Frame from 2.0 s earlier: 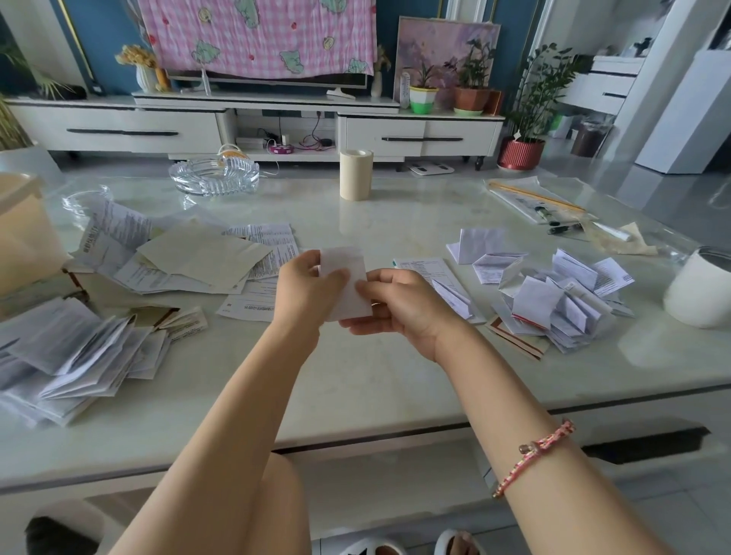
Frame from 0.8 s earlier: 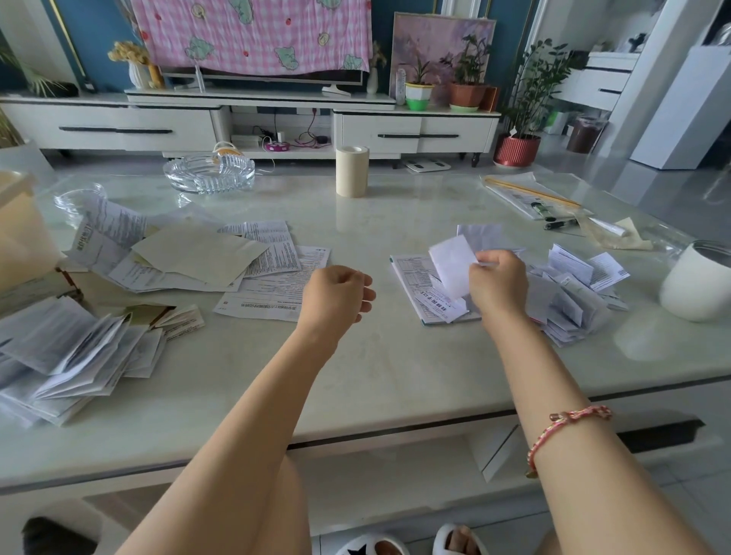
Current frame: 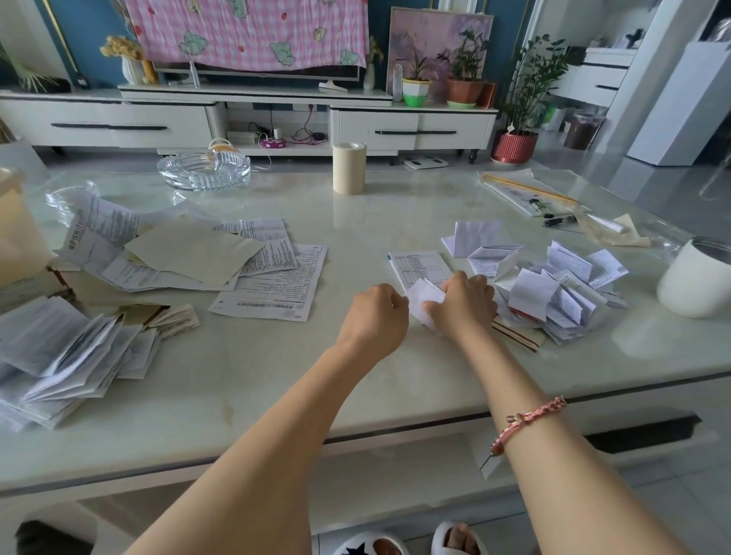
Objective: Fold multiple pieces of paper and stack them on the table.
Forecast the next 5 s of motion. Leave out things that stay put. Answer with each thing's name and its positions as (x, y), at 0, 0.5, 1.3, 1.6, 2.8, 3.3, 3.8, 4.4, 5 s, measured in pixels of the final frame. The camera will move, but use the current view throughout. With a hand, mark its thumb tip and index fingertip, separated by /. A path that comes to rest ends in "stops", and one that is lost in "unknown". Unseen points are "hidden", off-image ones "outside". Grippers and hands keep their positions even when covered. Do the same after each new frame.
small folded white paper: (426, 300) (417, 300) (431, 314) (437, 315) (458, 305) stops
cream printed leaflet: (194, 251) (194, 251) (194, 251) (194, 251) (205, 246) (321, 270) (369, 272) (386, 278) (391, 300)
left hand: (395, 295)/(395, 315) (395, 281)/(399, 292) (419, 316)/(420, 324) (421, 317)/(427, 304) (248, 286)/(255, 289) (322, 246)/(327, 247) (358, 262)/(361, 277) (368, 268)/(373, 272) (379, 278)/(382, 288)
right hand: (431, 301)/(446, 289) (410, 294)/(412, 286) (437, 316)/(426, 309) (443, 308)/(430, 303) (328, 270)/(307, 275) (341, 223)/(316, 258) (359, 276)/(370, 261) (396, 270)/(393, 269) (415, 275)/(392, 273)

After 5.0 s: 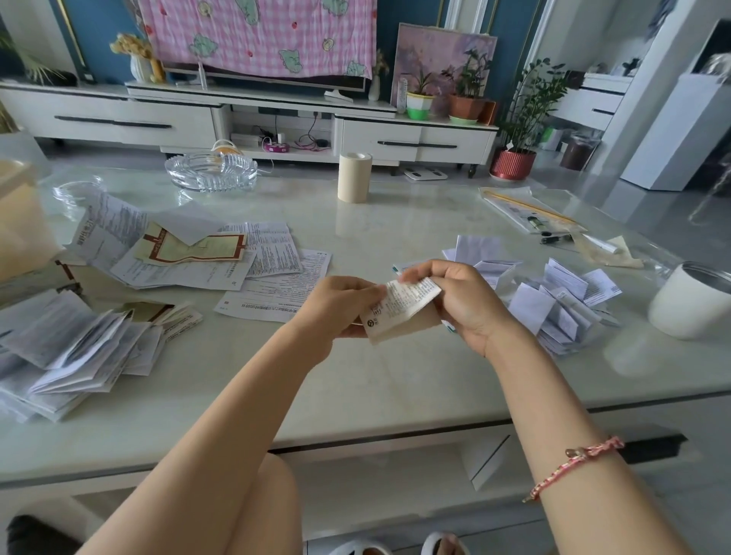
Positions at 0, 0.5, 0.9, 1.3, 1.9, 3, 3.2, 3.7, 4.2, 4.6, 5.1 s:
cream printed leaflet: (401, 309) (372, 305) (389, 303) (452, 297) hidden hidden hidden hidden (431, 298) (431, 298) hidden
white printed leaflet: (185, 274) (185, 274) (185, 274) (185, 274) (185, 274) (367, 266) (373, 273) (373, 286) (363, 298) (428, 266) (433, 287)
left hand: (385, 287)/(387, 297) (355, 264)/(372, 283) (370, 286)/(379, 297) (355, 293)/(368, 301) (273, 292)/(252, 279) (337, 261)/(325, 255) (344, 270)/(353, 270) (356, 272)/(358, 277) (359, 273)/(356, 267) (383, 269)/(392, 271) (406, 268)/(409, 293)
right hand: (420, 286)/(399, 283) (363, 305)/(372, 314) (394, 294)/(404, 298) (464, 303)/(477, 294) (389, 263)/(379, 253) (365, 276)/(354, 269) (379, 284)/(366, 269) (406, 275)/(386, 261) (357, 292)/(344, 304) (440, 262)/(438, 272) (440, 285)/(435, 293)

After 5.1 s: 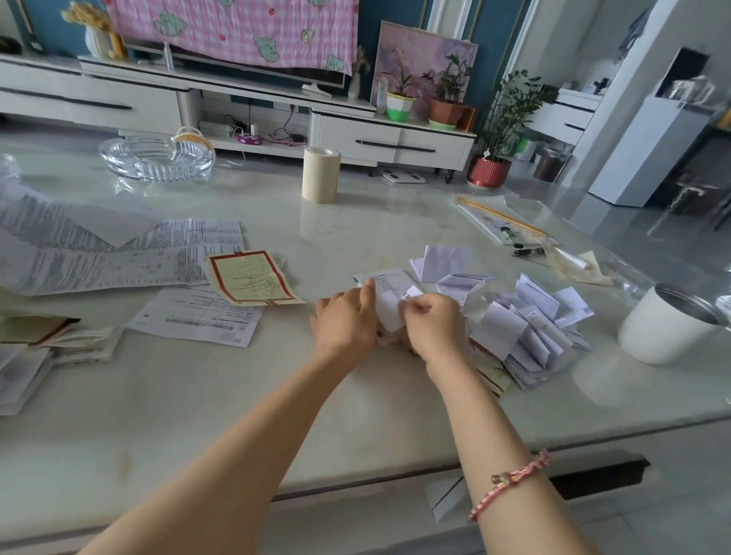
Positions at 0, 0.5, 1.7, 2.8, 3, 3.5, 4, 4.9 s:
white printed leaflet: (391, 307) (372, 315) (374, 307) (412, 318) (413, 325) hidden hidden hidden
red-bordered cream leaflet: (251, 278) (251, 278) (251, 278) (251, 278) (251, 278) (251, 278) (253, 275) (321, 309)
left hand: (365, 281)/(368, 307) (359, 327)/(364, 305) (361, 270)/(369, 296) (327, 310)/(343, 311) (337, 312)/(351, 317) (334, 315)/(346, 326) (261, 308)/(261, 262) (301, 281)/(320, 280)
right hand: (403, 301)/(397, 310) (375, 328)/(383, 320) (379, 282)/(371, 306) (391, 322)/(399, 308) (375, 328)/(395, 300) (369, 311)/(415, 296) (407, 296)/(429, 273) (332, 288)/(332, 272)

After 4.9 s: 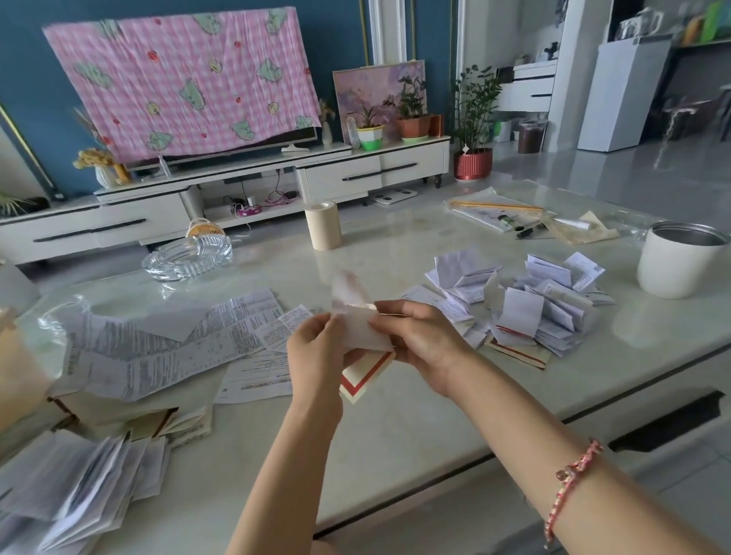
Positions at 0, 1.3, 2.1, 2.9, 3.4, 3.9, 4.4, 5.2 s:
red-bordered cream leaflet: (363, 341) (387, 325) (368, 331) (380, 361) (423, 291) (421, 340) (415, 345) (423, 352)
small white printed leaflet: (286, 327) (286, 327) (286, 327) (286, 327) (286, 327) (284, 322) (274, 323) (371, 302)
left hand: (341, 323)/(356, 318) (338, 313)/(327, 296) (363, 315)/(374, 304) (366, 343)/(356, 329) (348, 337)/(353, 333) (273, 342)/(275, 320) (290, 343)/(302, 350) (355, 301)/(369, 285)
right hand: (367, 321)/(362, 308) (416, 297)/(410, 284) (387, 297)/(404, 267) (392, 351)/(369, 360) (455, 295)/(439, 285) (445, 339)/(440, 339) (404, 329)/(410, 339) (387, 277)/(367, 312)

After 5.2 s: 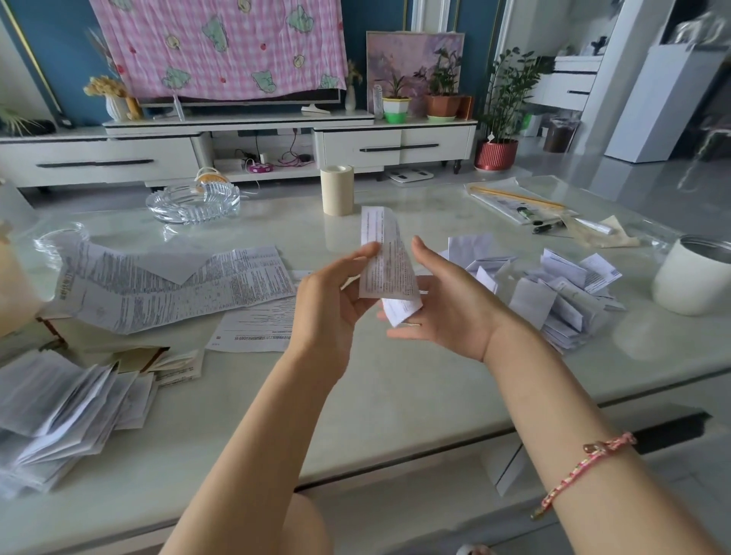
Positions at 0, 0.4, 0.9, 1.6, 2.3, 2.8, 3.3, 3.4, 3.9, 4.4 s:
small white printed leaflet: (388, 263) (404, 280) (396, 287) (398, 308) (413, 321) (423, 321) stops
large white printed leaflet: (174, 293) (174, 293) (174, 293) (174, 293) (174, 293) (174, 290) (220, 253) (239, 244) (352, 241) (394, 255)
left hand: (367, 263)/(385, 249) (373, 276)/(392, 267) (370, 277)/(377, 277) (376, 289)/(381, 295) (305, 307)/(313, 297) (274, 305)/(249, 296) (281, 245)/(254, 226) (300, 240)/(285, 221) (395, 260)/(385, 232) (347, 255)/(337, 270)
right hand: (404, 244)/(376, 279) (398, 275)/(389, 265) (400, 276)/(391, 279) (419, 285)/(390, 290) (443, 317)/(435, 306) (351, 296)/(345, 296) (336, 285)/(330, 285) (343, 263)/(339, 269) (431, 227)/(368, 249) (439, 259)/(414, 251)

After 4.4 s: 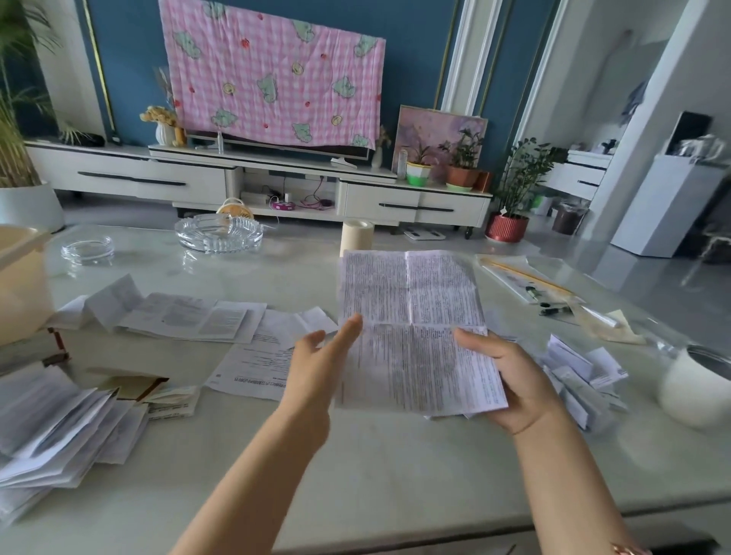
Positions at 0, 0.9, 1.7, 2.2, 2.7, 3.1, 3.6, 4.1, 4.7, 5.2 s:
large white printed leaflet: (413, 332) (432, 389) (430, 366) (422, 394) (405, 372) (398, 420) (440, 362) (436, 379) (432, 398) (448, 387)
left hand: (363, 318)/(349, 328) (387, 355)/(390, 364) (403, 362)/(407, 368) (397, 349)/(392, 375) (397, 328)/(403, 344) (389, 338)/(356, 381) (386, 300)/(394, 346) (421, 388)/(425, 400) (415, 389)/(421, 360) (433, 393)/(426, 360)
right hand: (451, 336)/(427, 322) (483, 378)/(485, 385) (436, 352)/(427, 355) (445, 381)/(429, 384) (380, 365)/(360, 352) (361, 410)/(362, 427) (431, 347)/(436, 365) (434, 376)/(441, 379) (426, 445)/(433, 442) (442, 394)/(428, 395)

